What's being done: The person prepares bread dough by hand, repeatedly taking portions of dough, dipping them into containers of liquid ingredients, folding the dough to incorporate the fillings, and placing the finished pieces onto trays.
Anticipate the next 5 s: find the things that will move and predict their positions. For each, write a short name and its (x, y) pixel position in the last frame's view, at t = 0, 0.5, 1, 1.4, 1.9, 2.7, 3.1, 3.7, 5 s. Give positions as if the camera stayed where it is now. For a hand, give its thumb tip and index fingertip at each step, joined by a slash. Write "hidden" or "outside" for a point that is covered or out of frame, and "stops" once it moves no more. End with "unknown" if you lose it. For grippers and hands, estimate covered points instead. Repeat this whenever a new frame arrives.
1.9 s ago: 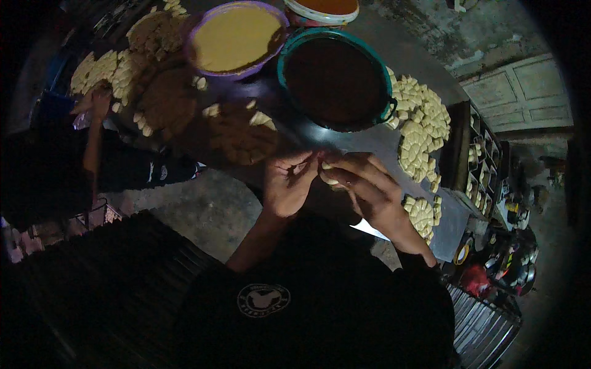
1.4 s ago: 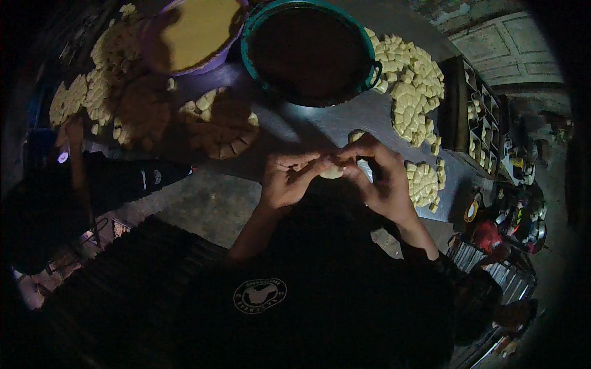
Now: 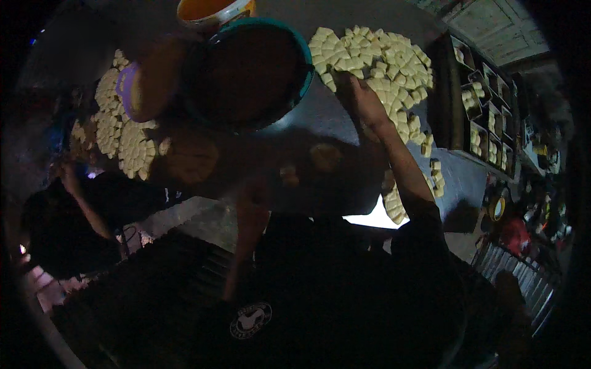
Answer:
small filled dough piece: (356, 76) (324, 170) (293, 195) (178, 97) (222, 3) (232, 7) (223, 7) (222, 131) (338, 210)
left hand: (267, 191)/(265, 184) (313, 178)/(307, 170) (307, 152)/(298, 144) (216, 105)/(184, 88) (208, 121)/(207, 110) (206, 138)/(214, 131) (192, 128)/(200, 117) (205, 131)/(226, 118) (327, 198)/(326, 183)
right hand: (354, 85)/(351, 82) (328, 176)/(322, 164) (273, 165)/(259, 119) (185, 79)/(183, 54) (228, 3)/(214, 1) (231, 6)/outside (218, 0)/outside (267, 118)/(257, 108) (363, 216)/(350, 215)

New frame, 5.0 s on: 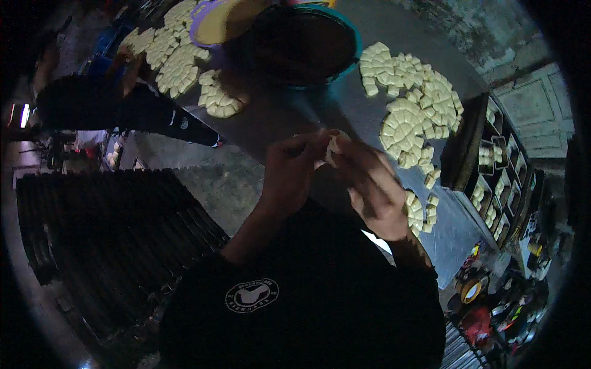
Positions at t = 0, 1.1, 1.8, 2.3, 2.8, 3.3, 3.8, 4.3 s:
small filled dough piece: (335, 148) (251, 130) (288, 154) (317, 157) hidden hidden hidden hidden
left hand: (329, 148)/(333, 139) (249, 134)/(264, 133) (288, 147)/(293, 148) (281, 138)/(287, 137) (235, 133)/(239, 133) (171, 177)/(180, 175) (139, 216)/(142, 210) (101, 176)/(94, 174)
right hand: (354, 177)/(343, 164) (248, 142)/(244, 110) (289, 146)/(299, 141) (323, 158)/(327, 150) (299, 136)/(299, 137) (262, 131)/(265, 132) (159, 167)/(161, 164) (91, 156)/(92, 153)

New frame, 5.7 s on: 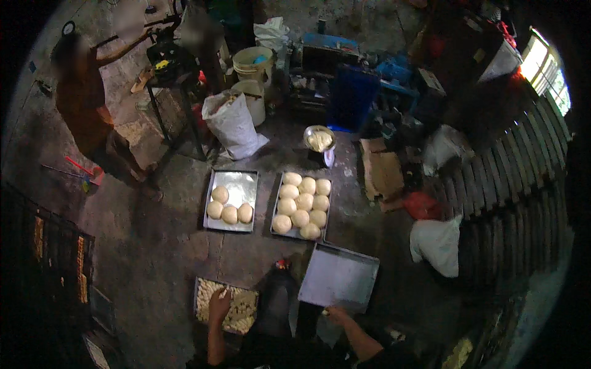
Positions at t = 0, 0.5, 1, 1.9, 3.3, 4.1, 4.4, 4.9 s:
left hand: (229, 292)/(222, 289) (206, 295)/(201, 298) (287, 256)/(287, 249) outside unknown
right hand: (323, 309)/(324, 308) (321, 90)/(312, 85) (358, 273)/(353, 274) outside outside unknown

